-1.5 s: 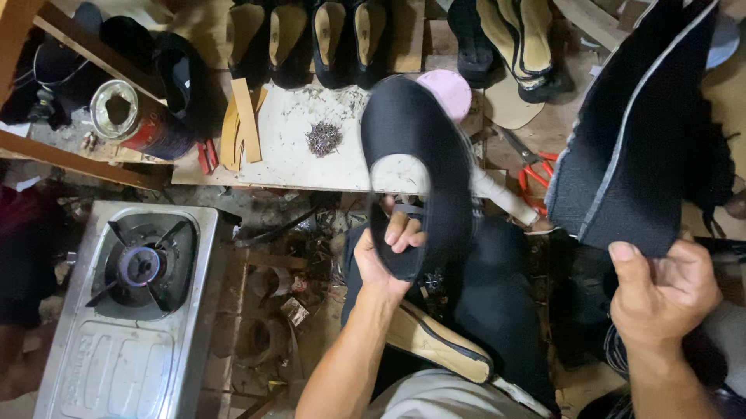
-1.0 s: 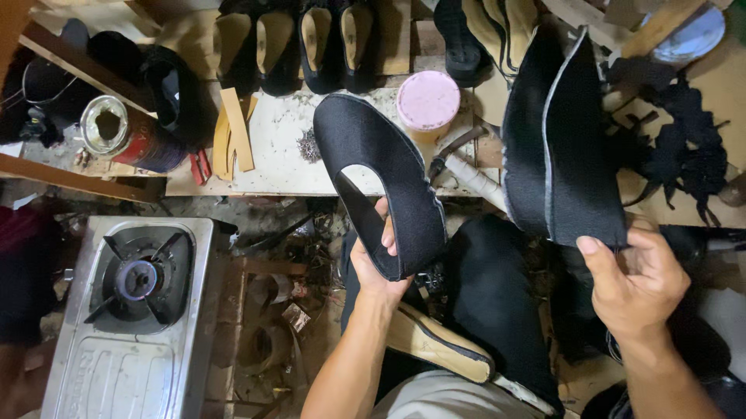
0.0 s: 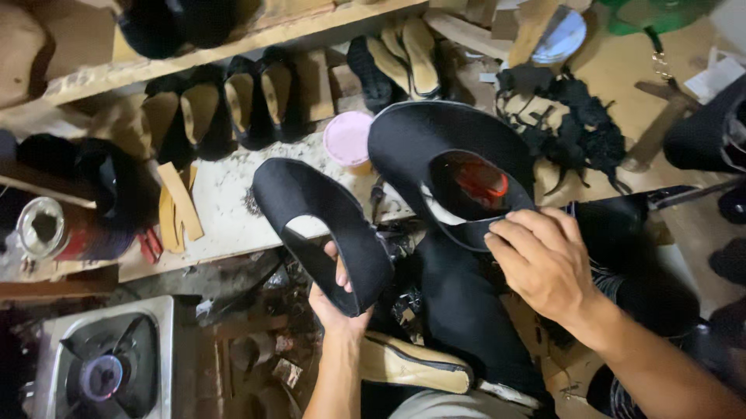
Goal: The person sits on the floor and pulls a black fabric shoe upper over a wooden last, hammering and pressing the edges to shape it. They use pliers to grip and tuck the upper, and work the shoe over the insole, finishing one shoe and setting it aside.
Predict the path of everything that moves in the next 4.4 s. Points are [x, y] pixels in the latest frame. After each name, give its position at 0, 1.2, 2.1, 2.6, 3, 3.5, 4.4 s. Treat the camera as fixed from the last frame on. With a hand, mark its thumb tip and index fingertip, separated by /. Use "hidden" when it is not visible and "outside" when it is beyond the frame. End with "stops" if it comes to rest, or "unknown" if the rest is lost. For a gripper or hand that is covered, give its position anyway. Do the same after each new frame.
black fabric shoe upper: [324, 230] [313, 229] [285, 267] stops
black fabric shoe upper: [452, 169] [412, 191] [414, 179] [275, 300] [275, 301] [278, 302] [291, 289]
black fabric shoe upper: hidden outside outside [181, 265] [364, 269] [283, 266] [304, 269]
left hand: [324, 262]/[332, 246] [306, 282]/[300, 263] outside [258, 362]/[254, 340] [353, 348]/[357, 324] [259, 311]/[295, 284] [286, 322]/[312, 290]
right hand: [496, 248]/[489, 236] [471, 244]/[480, 229] [472, 221]/[476, 215] [400, 352]/[401, 332] [390, 338]/[381, 320] [382, 341]/[371, 324] [371, 334]/[364, 312]

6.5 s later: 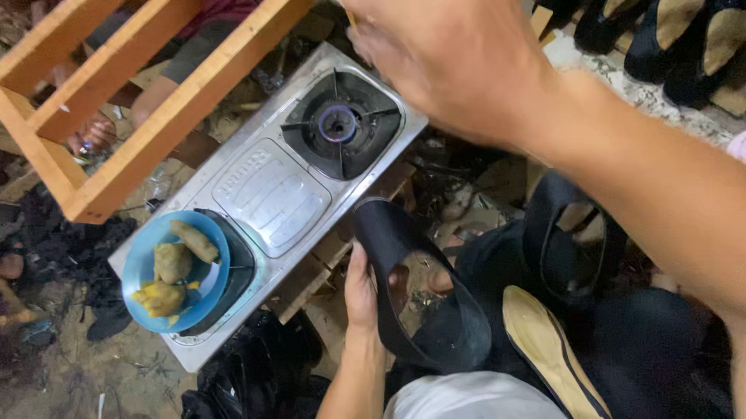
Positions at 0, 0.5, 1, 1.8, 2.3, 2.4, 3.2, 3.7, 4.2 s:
black fabric shoe upper: [571, 239] [571, 239] [560, 252] [235, 39] hidden hidden hidden [131, 24] [131, 24]
black fabric shoe upper: [420, 285] [688, 354] outside hidden hidden hidden hidden hidden hidden
wooden shoe last with insole: [550, 353] [550, 353] [550, 353] [578, 362] [572, 383] [576, 388] [543, 353] [320, 100] [369, 117]
left hand: [355, 246]/[379, 233] [459, 246]/[491, 233] [588, 361]/[590, 334] [350, 155]/[355, 141] [347, 188]/[337, 150] [415, 231]/[409, 202] [486, 288]/[484, 267] [495, 300]/[495, 286] [489, 286]/[492, 277]
right hand: [382, 50]/[381, 30] outside outside [601, 415]/[603, 377] outside/[596, 384] outside/[595, 381] [590, 364]/[563, 350] [350, 117]/[357, 94] [410, 126]/[414, 112]

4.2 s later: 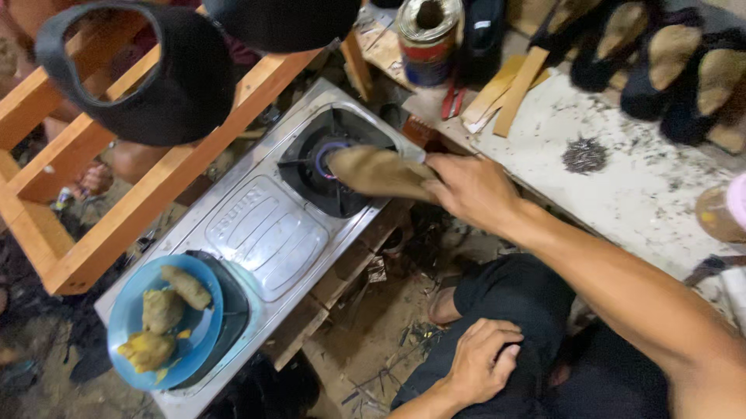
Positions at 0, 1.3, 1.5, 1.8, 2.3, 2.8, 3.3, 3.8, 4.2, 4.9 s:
black fabric shoe upper: [282, 21] hidden hidden [384, 121] [308, 148] [353, 215] [565, 405] [575, 405] [555, 391] [562, 378]
wooden shoe last with insole: [385, 175] outside outside outside outside outside outside outside outside outside
right hand: [427, 184]/[430, 168] outside outside outside outside outside outside outside outside outside

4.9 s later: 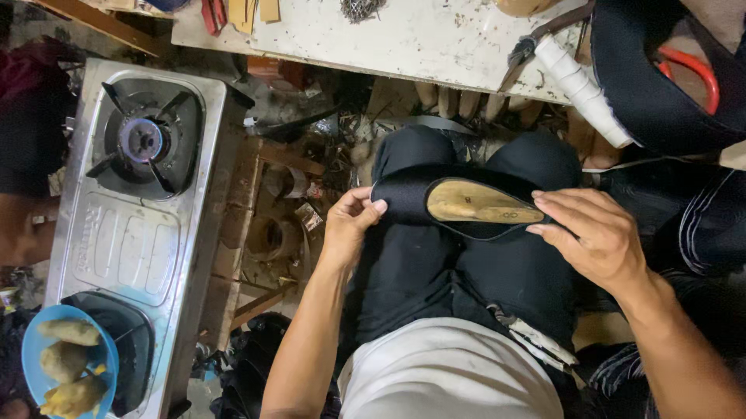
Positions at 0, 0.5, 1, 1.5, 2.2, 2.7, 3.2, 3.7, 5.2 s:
black fabric shoe upper: [455, 201] [453, 203] [454, 223] [462, 241] [456, 249] [485, 211] [463, 240] [450, 253] [448, 268]
wooden shoe last with insole: [472, 204] [476, 214] [472, 244] [479, 268] [479, 276] [502, 212] [460, 256] [441, 282] [435, 300]
metal pliers with white-wrapped handles: [533, 338] [533, 338] [533, 338] [533, 338] [533, 338] [533, 338] [533, 338] [533, 338] [493, 318]
left hand: [380, 201]/[377, 197] [370, 201]/[364, 203] [352, 223]/[350, 228] [360, 237]/[358, 237] [357, 236]/[355, 239] [395, 228]/[394, 228] [428, 279]/[416, 239] [453, 258]/[454, 222] [453, 264]/[459, 237]
right hand: [533, 230]/[541, 200] [533, 237]/[541, 206] [535, 274]/[547, 222] [544, 284]/[547, 238] [534, 316]/[535, 282] [479, 267]/[486, 253] [471, 264]/[482, 241] [461, 258]/[468, 235] [508, 329]/[484, 308]

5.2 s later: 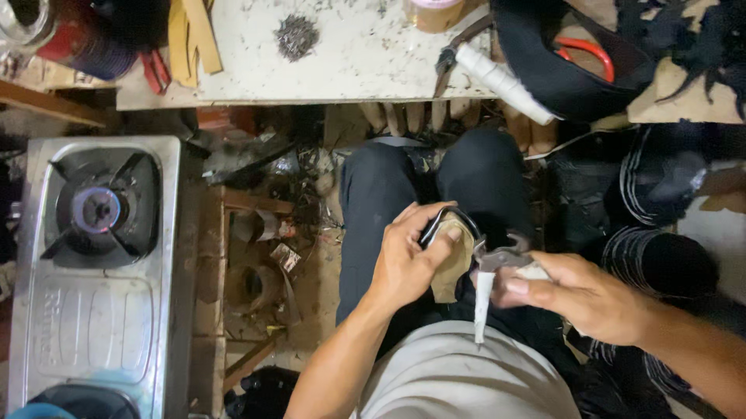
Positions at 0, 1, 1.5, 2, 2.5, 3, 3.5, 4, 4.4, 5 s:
black fabric shoe upper: [449, 239] [486, 275] [478, 253] [475, 259] [461, 263] [450, 254] [439, 235] [450, 220] [436, 224] [479, 246]
wooden shoe last with insole: [449, 256] [483, 284] [472, 268] [473, 276] [460, 284] [452, 268] [438, 243] [453, 222] [435, 218] [483, 261]
metal pliers with white-wrapped handles: [501, 277] [569, 295] [519, 254] [523, 261] [511, 284] [498, 260] [504, 276] [539, 295] stops
left hand: [453, 232]/[452, 208] [493, 286]/[503, 255] [468, 251]/[493, 220] [471, 252]/[492, 224] [454, 246]/[459, 229] [440, 250]/[451, 203] [419, 226]/[425, 186] [376, 207]/[355, 162] [383, 214]/[405, 201] [436, 298]/[405, 277]
right hand: [519, 281]/[490, 272] [548, 298]/[565, 319] [507, 269]/[518, 273] [507, 275]/[524, 284] [491, 281]/[504, 293] [491, 267]/[495, 264] [499, 291]/[502, 288] [528, 257]/[507, 227] [475, 283]/[490, 217] [480, 296]/[491, 214]

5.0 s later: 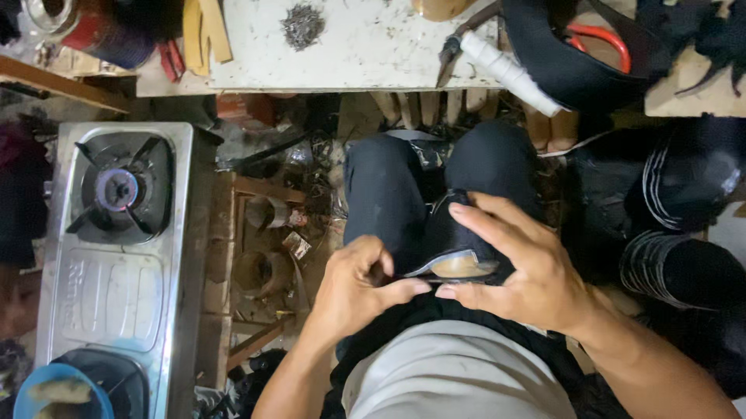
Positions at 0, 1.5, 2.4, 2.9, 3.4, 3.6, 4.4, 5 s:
black fabric shoe upper: [457, 242] [456, 279] [449, 275] [451, 239] [454, 292] [452, 298] [437, 168] [439, 196]
wooden shoe last with insole: [460, 258] [453, 257] [448, 298] [453, 248] [455, 309] [452, 319] [443, 168] [438, 199]
metal pliers with white-wrapped handles: [484, 294] [484, 294] [484, 294] [484, 294] [484, 294] [484, 294] [484, 296] [507, 207]
left hand: [415, 294]/[387, 270] [413, 298]/[391, 241] [409, 252]/[411, 243] [408, 207]/[409, 216] [408, 247]/[409, 253] [404, 258]/[415, 254] [454, 207]/[439, 166] [472, 220]/[463, 192]
right hand: [449, 293]/[459, 207] [456, 328]/[465, 239] [500, 251]/[500, 245] [490, 204]/[494, 207] [500, 247]/[506, 247] [496, 259]/[500, 258] [487, 320]/[500, 294] [509, 221]/[499, 210]

